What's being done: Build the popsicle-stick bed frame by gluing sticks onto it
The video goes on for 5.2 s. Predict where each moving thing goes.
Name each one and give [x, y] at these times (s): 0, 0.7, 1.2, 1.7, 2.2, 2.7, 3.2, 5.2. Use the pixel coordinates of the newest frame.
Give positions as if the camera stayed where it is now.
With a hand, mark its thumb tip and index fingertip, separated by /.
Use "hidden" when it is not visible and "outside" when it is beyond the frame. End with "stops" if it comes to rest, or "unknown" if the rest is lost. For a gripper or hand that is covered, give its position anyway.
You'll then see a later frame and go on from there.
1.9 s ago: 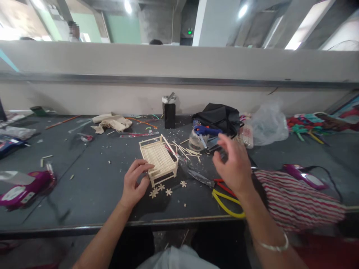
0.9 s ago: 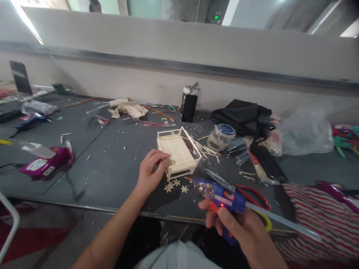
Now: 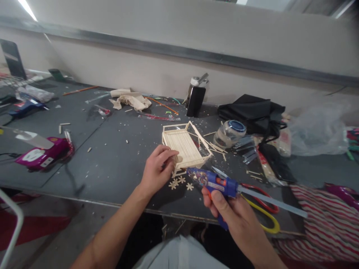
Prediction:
right hand: [212, 193]/[206, 203] [211, 192]/[202, 196] [210, 191]/[203, 194] [212, 190]/[205, 197] [212, 190]/[204, 190] [211, 190]/[202, 187] [210, 190]/[200, 188] [216, 191]/[207, 189]

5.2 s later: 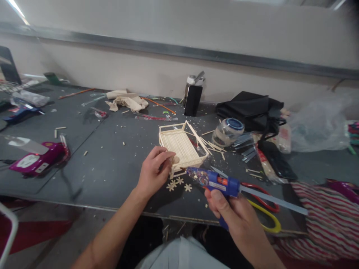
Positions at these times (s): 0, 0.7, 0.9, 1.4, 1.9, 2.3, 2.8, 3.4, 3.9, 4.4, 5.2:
blue hot glue gun: [220, 183] [216, 186] [213, 185] [216, 183] [224, 181] [234, 182] [245, 182] [250, 202] [245, 195] [236, 186] [219, 174]
small wooden stick flower: hidden hidden hidden hidden hidden [163, 153] [165, 163] [174, 184] [204, 203] [200, 192] [188, 176]
left hand: [168, 160]/[177, 155] [166, 160]/[173, 150] [166, 160]/[173, 150] [164, 160]/[172, 150] [166, 160]/[173, 150] [165, 156]/[161, 143] [168, 170]/[167, 163] [179, 189]/[180, 188] [210, 210]/[208, 214] [195, 196]/[193, 192] [179, 179]/[175, 156]
right hand: [213, 193]/[205, 190] [211, 196]/[203, 203] [207, 194]/[203, 204] [209, 191]/[202, 199] [218, 192]/[208, 195] [230, 189]/[215, 194] [238, 194]/[218, 194] [244, 211]/[225, 209] [214, 200]/[213, 196] [209, 189]/[206, 187] [196, 174]/[197, 174]

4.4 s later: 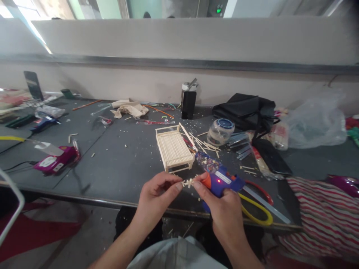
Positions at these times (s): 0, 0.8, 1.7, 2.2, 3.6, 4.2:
blue hot glue gun: [220, 178] [206, 168] [203, 163] [214, 172] [220, 181] [219, 179]
small wooden stick flower: [188, 183] [179, 170] [178, 164] [175, 163] stops
left hand: [182, 185]/[181, 183] [170, 173]/[166, 152] [177, 166]/[170, 142] [173, 165]/[166, 143] [171, 166]/[165, 147] [170, 166]/[165, 148]
right hand: [196, 181]/[196, 180] [185, 169]/[188, 170] [185, 163]/[186, 162] [193, 170]/[194, 171] [199, 180]/[200, 181] [198, 180]/[198, 181]

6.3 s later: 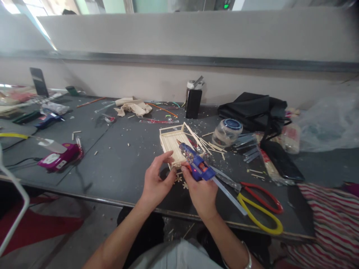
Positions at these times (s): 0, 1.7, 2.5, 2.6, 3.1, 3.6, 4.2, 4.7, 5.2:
blue hot glue gun: [197, 164] [236, 199] [232, 199] [231, 199] [233, 200] [231, 199] stops
left hand: [173, 169]/[171, 153] [153, 185]/[152, 196] [131, 185]/[132, 188] [134, 187]/[135, 198] [157, 192]/[162, 194] [179, 169]/[169, 144] [174, 165]/[173, 150] stops
right hand: [185, 165]/[185, 165] [219, 196]/[212, 194] [215, 199]/[209, 196] [215, 199]/[209, 196] [215, 198]/[211, 195] [214, 198]/[210, 194] stops

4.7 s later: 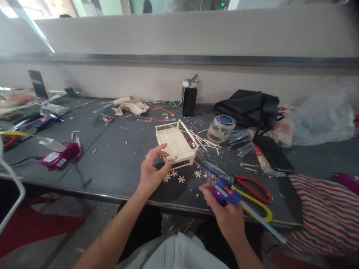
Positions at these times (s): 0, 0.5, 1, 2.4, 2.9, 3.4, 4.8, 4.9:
blue hot glue gun: [223, 190] [222, 190] [223, 189] [207, 183] [203, 182] [218, 186] [226, 179] [226, 179]
left hand: [169, 161]/[166, 146] [170, 160]/[166, 147] [170, 161]/[167, 147] [173, 162]/[173, 156] [173, 161]/[173, 159] stops
right hand: [205, 191]/[203, 187] [204, 190]/[203, 187] [205, 189]/[203, 186] [193, 187]/[193, 187] [191, 185]/[190, 187] [203, 188]/[198, 191] [228, 182]/[227, 171] [228, 182]/[227, 171]

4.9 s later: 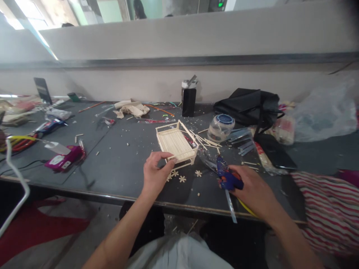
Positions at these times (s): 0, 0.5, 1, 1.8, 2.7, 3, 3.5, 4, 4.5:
blue hot glue gun: [227, 178] [228, 180] [228, 181] [228, 181] [231, 184] stops
left hand: [173, 160]/[171, 158] [171, 161]/[169, 159] [169, 161]/[168, 160] [168, 162]/[168, 159] [167, 163]/[166, 155] [167, 163]/[165, 154] [167, 163]/[165, 154] [167, 165]/[165, 154] [169, 163]/[168, 159]
right hand: [229, 181]/[227, 169] [230, 187]/[225, 169] [229, 188]/[225, 169] [231, 185]/[229, 173] [195, 172]/[190, 170] [175, 162]/[173, 159] stops

